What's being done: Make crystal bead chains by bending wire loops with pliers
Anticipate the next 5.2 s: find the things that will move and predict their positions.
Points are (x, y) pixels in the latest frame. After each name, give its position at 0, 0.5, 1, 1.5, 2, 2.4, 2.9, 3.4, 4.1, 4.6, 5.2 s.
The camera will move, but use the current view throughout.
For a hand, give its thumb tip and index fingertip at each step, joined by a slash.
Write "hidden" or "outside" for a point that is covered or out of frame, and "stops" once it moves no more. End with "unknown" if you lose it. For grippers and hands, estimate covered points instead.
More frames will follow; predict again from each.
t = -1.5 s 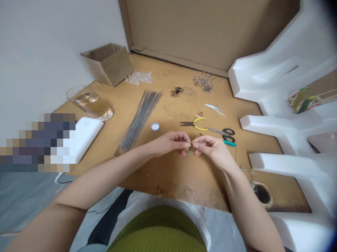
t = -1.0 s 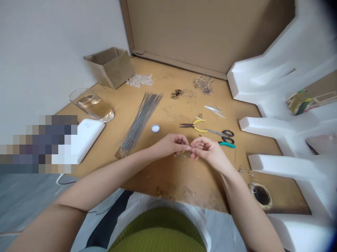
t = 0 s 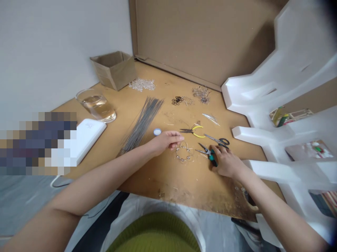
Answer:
teal-handled pliers: (211, 156) (220, 154) (212, 152) (210, 151) (209, 151) (212, 155) (219, 155) (216, 155) (212, 156) (210, 154) (213, 157)
left hand: (186, 138)/(181, 141) (185, 139)/(181, 143) (187, 146)/(183, 149) (186, 146)/(183, 149) (186, 146)/(183, 149) (186, 149)/(184, 151) (188, 149)/(185, 148) (186, 150)/(184, 150) (187, 147)/(183, 147) (187, 147)/(183, 147) (188, 147)/(186, 150)
right hand: (213, 165)/(211, 146) (222, 158)/(222, 151) (220, 148)/(212, 143) (220, 147)/(211, 143) (219, 148)/(212, 143) (222, 158)/(223, 158) (231, 160)/(232, 161) unknown

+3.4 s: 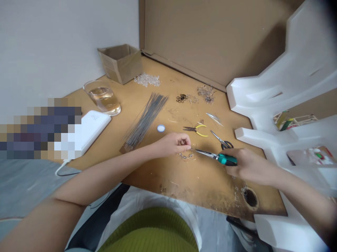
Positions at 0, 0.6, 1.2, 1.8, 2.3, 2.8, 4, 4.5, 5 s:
teal-handled pliers: (221, 154) (217, 154) (215, 153) (217, 156) (218, 158) (214, 154) (236, 154) stops
left hand: (190, 148)/(187, 148) (192, 145)/(187, 145) (191, 145)/(187, 145) (192, 145)/(191, 147) (193, 146)/(190, 145) (194, 156)/(191, 155) (183, 145)/(180, 144) (190, 142)/(188, 145) (191, 139)/(187, 141)

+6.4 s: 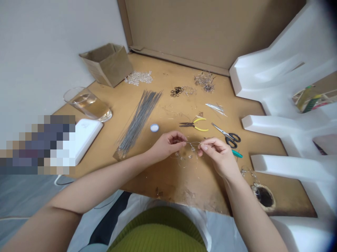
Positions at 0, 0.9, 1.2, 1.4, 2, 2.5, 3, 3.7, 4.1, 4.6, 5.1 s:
crystal bead wire chain: (187, 151) (186, 153) (185, 158) (186, 159) (184, 162) (185, 161) (185, 164) (185, 163) (183, 153) stops
left hand: (188, 144)/(185, 142) (189, 146)/(189, 145) (190, 150)/(191, 150) (190, 152)/(190, 154) (194, 157)/(192, 156) (190, 149)/(192, 152) (194, 156)/(191, 156) (194, 157)/(190, 159) (188, 142)/(186, 143) (189, 144)/(188, 145) (186, 145)/(187, 145)
right hand: (202, 147)/(201, 146) (198, 148)/(197, 148) (198, 148)/(198, 149) (194, 152)/(196, 152) (192, 155)/(194, 155) (193, 151)/(196, 153) (193, 152)/(195, 154) (188, 153)/(191, 154) (188, 151)/(191, 146) (189, 147)/(189, 152) (186, 151)/(187, 151)

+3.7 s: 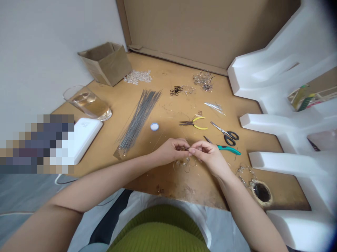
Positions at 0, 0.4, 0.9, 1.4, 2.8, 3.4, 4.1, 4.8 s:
teal-handled pliers: (222, 148) (222, 148) (222, 148) (222, 148) (222, 148) (222, 148) (215, 152) (216, 160)
crystal bead wire chain: (185, 160) (183, 150) (184, 154) (184, 152) (184, 153) (184, 154) (181, 151) (181, 153)
left hand: (194, 154)/(190, 156) (189, 140)/(186, 140) (189, 142)/(188, 143) (187, 142)/(187, 143) (187, 142)/(187, 143) (187, 142)/(185, 143) (184, 136)/(181, 139) (183, 141)/(182, 143)
right hand: (189, 150)/(191, 151) (189, 148)/(191, 144) (189, 145)/(190, 149) (186, 149)/(188, 149) (188, 150)/(185, 149) (186, 150)/(185, 150) (222, 165)/(219, 145) (227, 169)/(220, 161)

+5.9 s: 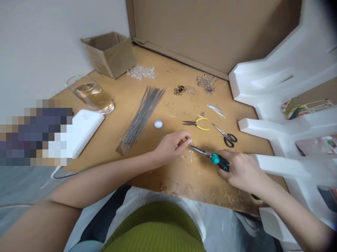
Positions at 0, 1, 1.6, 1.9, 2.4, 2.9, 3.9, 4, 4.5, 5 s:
teal-handled pliers: (215, 158) (216, 159) (220, 157) (229, 157) (227, 158) (208, 141) (220, 141) (220, 141) (220, 142) (218, 142)
crystal bead wire chain: (186, 153) (188, 151) (191, 148) (188, 149) (190, 152) (193, 159) (195, 151) stops
left hand: (190, 141)/(189, 143) (190, 141)/(189, 143) (191, 136)/(190, 141) (192, 137)/(190, 141) (192, 140)/(191, 143) (197, 150)/(195, 148) (196, 146)/(195, 144) (196, 146)/(195, 144) (194, 141)/(191, 140) (196, 146)/(194, 142)
right hand: (223, 166)/(217, 161) (223, 166)/(220, 166) (227, 165)/(221, 158) (234, 164)/(229, 154) (231, 164)/(225, 152) (198, 149)/(199, 145) (204, 145)/(206, 142) (204, 145)/(206, 142) (205, 145)/(206, 143) (203, 146)/(204, 143)

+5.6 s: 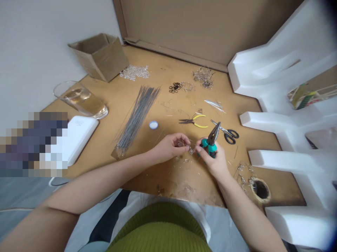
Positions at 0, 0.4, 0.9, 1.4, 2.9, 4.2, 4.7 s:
teal-handled pliers: (211, 143) (215, 142) (208, 147) (203, 152) (212, 144) (204, 149) (211, 170)
crystal bead wire chain: (187, 153) (188, 150) (186, 152) (185, 154) (190, 155) (187, 163) (183, 153)
left hand: (192, 149)/(188, 145) (190, 147)/(186, 143) (187, 148)/(187, 143) (188, 147)/(188, 144) (190, 148)/(189, 148) (195, 152)/(189, 152) (188, 139)/(184, 142)
right hand: (196, 147)/(197, 145) (200, 145)/(201, 144) (198, 150)/(197, 148) (197, 155)/(194, 151) (199, 148)/(199, 143) (192, 155)/(194, 151) (204, 173)/(199, 167)

